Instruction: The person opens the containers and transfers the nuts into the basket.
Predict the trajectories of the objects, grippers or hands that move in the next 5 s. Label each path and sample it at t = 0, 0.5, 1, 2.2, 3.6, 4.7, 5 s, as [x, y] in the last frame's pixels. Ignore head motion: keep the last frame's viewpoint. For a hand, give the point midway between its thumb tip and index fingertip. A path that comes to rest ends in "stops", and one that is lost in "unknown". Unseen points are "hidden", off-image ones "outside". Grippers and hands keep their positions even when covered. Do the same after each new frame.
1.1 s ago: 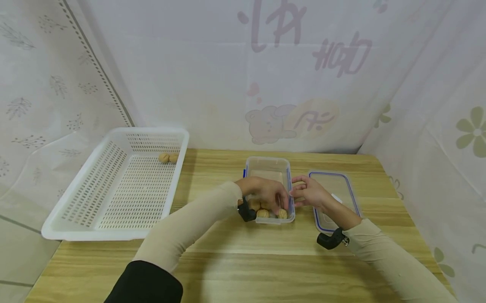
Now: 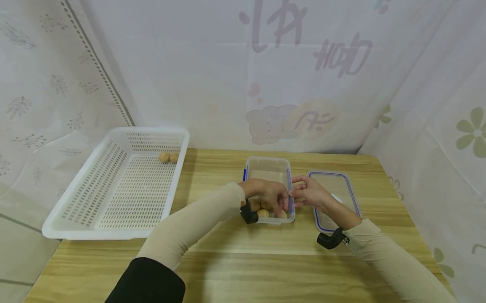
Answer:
walnut: [283, 215] [282, 212] [282, 199] [253, 154] [157, 140] [155, 156] [155, 155]
left hand: [278, 215] [278, 213] [279, 201] [248, 155] [152, 140] [147, 156] [147, 156]

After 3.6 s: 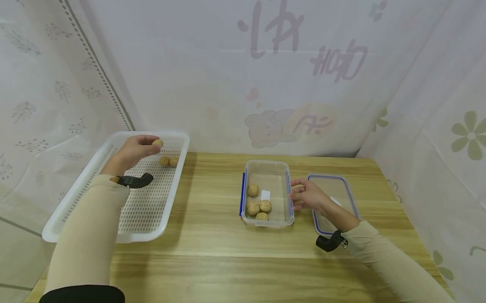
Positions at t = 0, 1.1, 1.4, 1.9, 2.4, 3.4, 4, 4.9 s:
walnut: [157, 144] [155, 160] stops
left hand: [152, 143] [148, 160] [148, 159] [148, 159] [141, 151] [155, 140] [182, 144] [240, 162]

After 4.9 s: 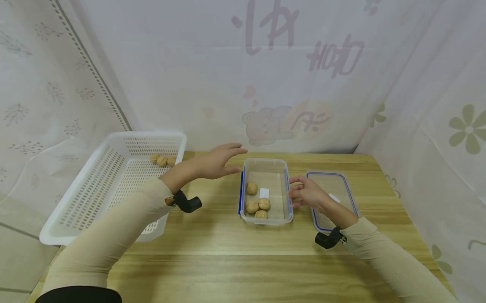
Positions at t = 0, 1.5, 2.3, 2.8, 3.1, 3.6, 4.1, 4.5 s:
walnut: [264, 204] [264, 204] [265, 204] [265, 203] [268, 198] [271, 176] [258, 157] hidden
left hand: [238, 161] [264, 196] [262, 206] [262, 205] [265, 198] [267, 175] [252, 155] unknown

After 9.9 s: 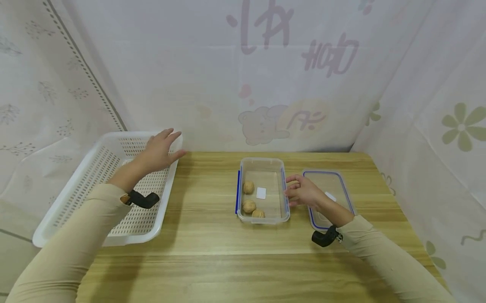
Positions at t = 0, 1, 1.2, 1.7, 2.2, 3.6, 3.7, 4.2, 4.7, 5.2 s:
walnut: [248, 187] [248, 187] [248, 187] [248, 187] [248, 187] [253, 186] [254, 185] [262, 172] [262, 157] [238, 139]
left hand: [176, 142] [230, 159] [238, 163] [251, 177] [250, 179] [252, 184] [254, 182] [259, 171] [256, 156] [232, 137]

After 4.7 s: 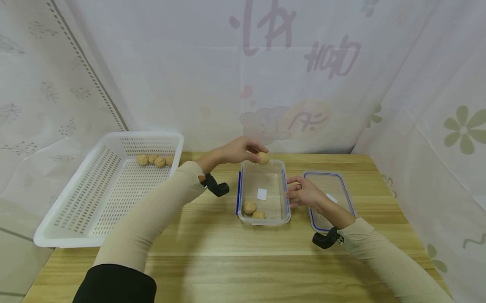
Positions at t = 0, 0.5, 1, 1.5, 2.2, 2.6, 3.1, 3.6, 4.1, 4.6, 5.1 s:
walnut: [263, 157] [239, 140] [221, 139] [188, 137] [159, 157] [163, 168] stops
left hand: [257, 156] [233, 138] [213, 136] [178, 135] [150, 153] [158, 166] [164, 167] [164, 165] [164, 165] [162, 161] [156, 151]

